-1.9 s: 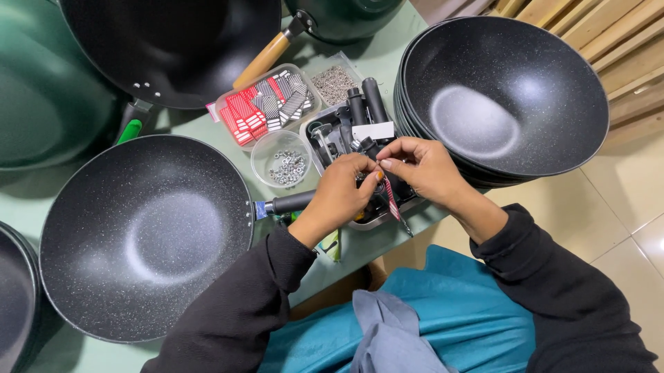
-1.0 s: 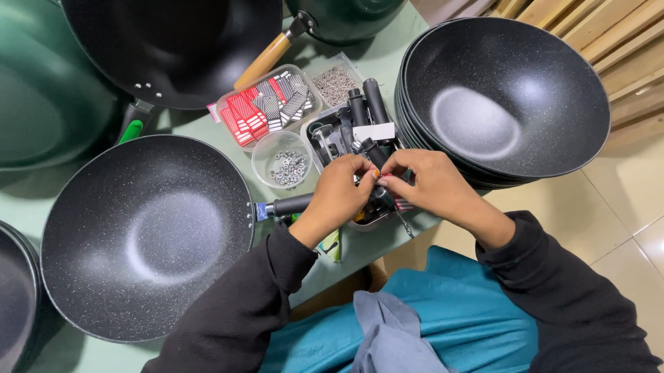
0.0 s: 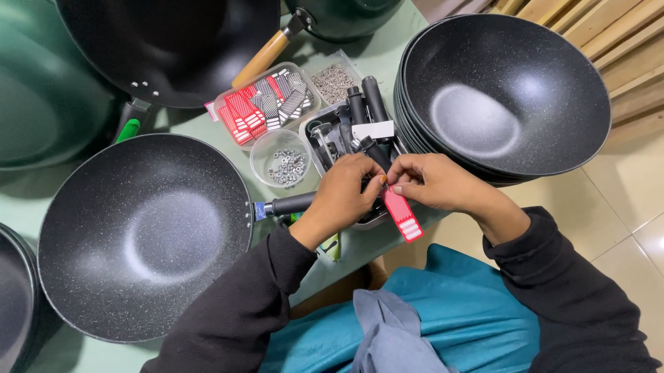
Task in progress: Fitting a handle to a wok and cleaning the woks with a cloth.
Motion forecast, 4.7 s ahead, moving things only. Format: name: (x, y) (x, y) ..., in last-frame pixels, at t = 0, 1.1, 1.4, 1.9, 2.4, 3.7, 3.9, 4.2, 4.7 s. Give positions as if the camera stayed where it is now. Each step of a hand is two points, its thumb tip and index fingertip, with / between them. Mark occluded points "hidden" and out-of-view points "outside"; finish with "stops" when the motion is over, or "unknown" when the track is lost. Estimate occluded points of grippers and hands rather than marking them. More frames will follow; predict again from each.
red and white striped tag: (402, 212) (403, 196) (403, 194) (400, 188) (397, 186) hidden hidden (399, 179) (392, 179)
left hand: (382, 177)/(380, 182) (375, 174)/(380, 169) (374, 173)/(378, 165) (374, 171)/(379, 165) (376, 174)/(378, 162) (377, 175)/(379, 159) stops
right hand: (396, 189)/(392, 185) (388, 178)/(383, 171) (389, 175)/(383, 169) (389, 174)/(383, 166) (387, 171)/(386, 155) (387, 172)/(386, 154) (388, 174)/(386, 156) (389, 170)/(384, 155) (390, 162)/(385, 145)

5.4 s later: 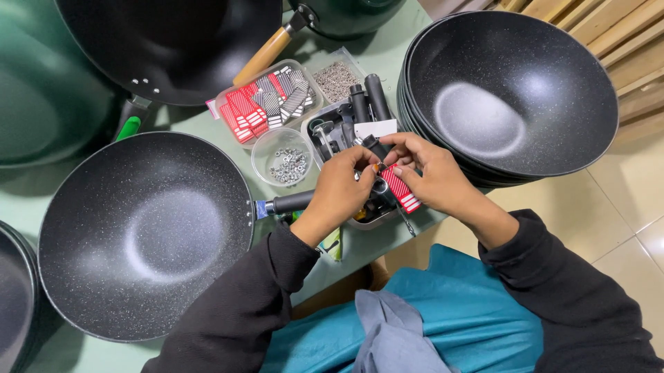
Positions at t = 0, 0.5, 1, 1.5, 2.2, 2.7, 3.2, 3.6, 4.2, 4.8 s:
red and white striped tag: (400, 190) (409, 196) (413, 202) (400, 201) (372, 194) (367, 193) (369, 161) stops
green patterned cloth: (330, 242) (330, 242) (330, 242) (330, 242) (330, 242) (330, 242) (330, 242) (330, 242) (271, 267) (95, 273)
left hand: (375, 165)/(378, 165) (381, 171)/(388, 165) (384, 185)/(384, 182) (385, 175)/(380, 175) (374, 170)/(377, 160) (345, 174)/(346, 166) (277, 189)/(275, 174) (192, 233)/(190, 219) (179, 352)/(185, 331) (102, 321)/(89, 312)
right hand: (397, 168)/(384, 140) (402, 171)/(388, 134) (402, 178)/(388, 141) (396, 173)/(389, 142) (391, 184)/(375, 154) (379, 168)/(367, 159) (374, 130)/(360, 125) (314, 194)/(302, 187) (315, 223)/(283, 203) (216, 198)/(183, 171)

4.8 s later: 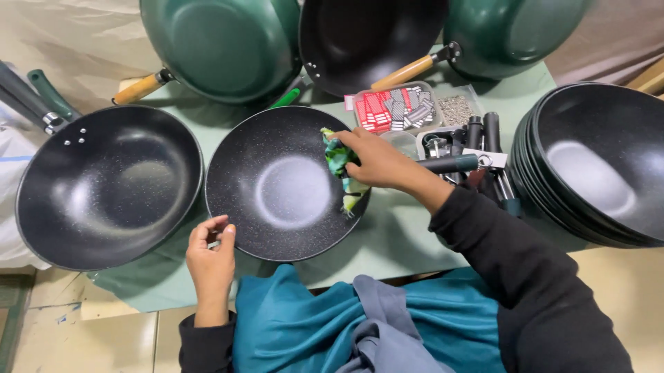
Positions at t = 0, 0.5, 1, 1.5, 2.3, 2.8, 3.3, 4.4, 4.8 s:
black speckled wok with grey and green handle: (287, 183) (290, 187) (290, 186) (295, 197) stops
green patterned cloth: (340, 163) (304, 156) (239, 206) (320, 212) (231, 202) (318, 241) (271, 149) (314, 165) (269, 128)
left hand: (231, 229)/(226, 219) (231, 230)/(214, 214) (229, 220)/(213, 211) (215, 223)/(215, 212) (213, 219)/(214, 210) (210, 219)/(209, 203) stops
right hand: (348, 167)/(332, 138) (323, 149)/(318, 143) (272, 216)/(241, 211) (338, 209)/(335, 209) (274, 223)/(228, 203) (337, 245)/(320, 241) (303, 179)/(267, 150) (328, 186)/(321, 180) (291, 162)/(265, 131)

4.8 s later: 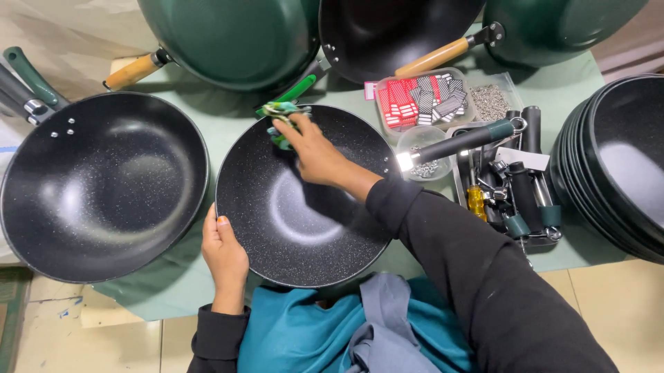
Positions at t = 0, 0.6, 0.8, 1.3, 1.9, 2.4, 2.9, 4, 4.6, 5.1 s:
green patterned cloth: (284, 120) (270, 251) (307, 255) (309, 155) (281, 245) (366, 146) (284, 104) (254, 251) (365, 165) (316, 172)
right hand: (304, 156)/(277, 121) (304, 264)/(265, 259) (338, 256)/(310, 261) (317, 185)/(289, 158) (306, 259)/(271, 235) (359, 155)/(355, 149) (291, 110)/(282, 106) (276, 267)/(250, 251) (369, 170)/(370, 171) (348, 201)/(314, 180)

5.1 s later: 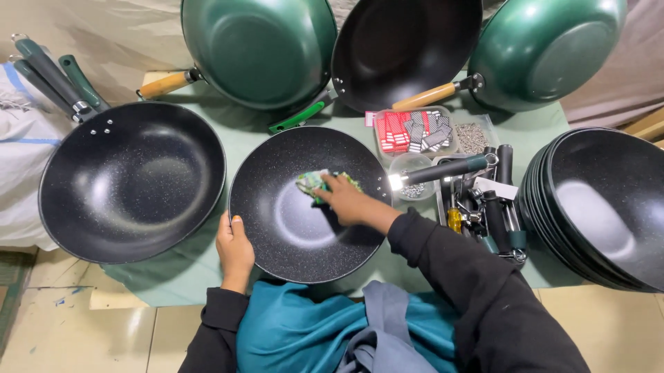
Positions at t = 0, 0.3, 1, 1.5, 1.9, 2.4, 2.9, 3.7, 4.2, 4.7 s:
green patterned cloth: (320, 184) (302, 251) (290, 185) (311, 254) (345, 148) (263, 150) (238, 210) (368, 180) (356, 231) (360, 217)
right hand: (345, 213)/(317, 191) (332, 261)/(307, 255) (323, 218)/(287, 195) (341, 268)/(319, 260) (349, 161)/(346, 147) (264, 164)/(244, 150) (264, 250)/(229, 218) (365, 192)/(361, 188) (367, 229)/(370, 229) (370, 217)/(373, 218)

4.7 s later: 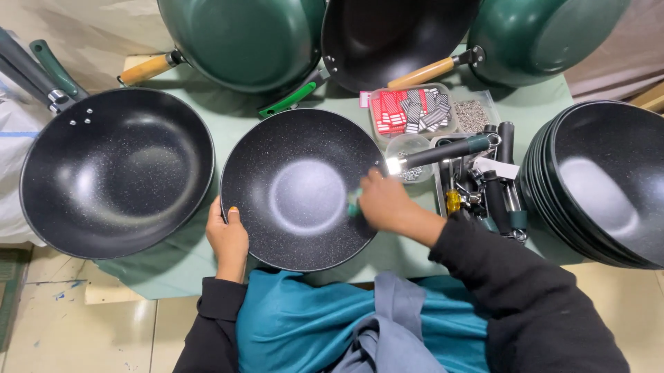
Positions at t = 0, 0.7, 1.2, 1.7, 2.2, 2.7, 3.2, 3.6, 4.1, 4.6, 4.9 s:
green patterned cloth: (356, 203) (387, 159) (392, 163) (397, 160) (447, 143) (446, 143) (483, 139) (477, 144) (410, 166) (446, 146) (419, 156)
right hand: (366, 203)/(369, 203) (394, 166)/(395, 164) (398, 176)/(396, 169) (403, 177)/(394, 160) (453, 157)/(453, 139) (446, 152)/(451, 136) (487, 121)/(485, 134) (489, 122)/(484, 132) (414, 161)/(415, 142) (449, 134)/(452, 128) (419, 155)/(425, 146)

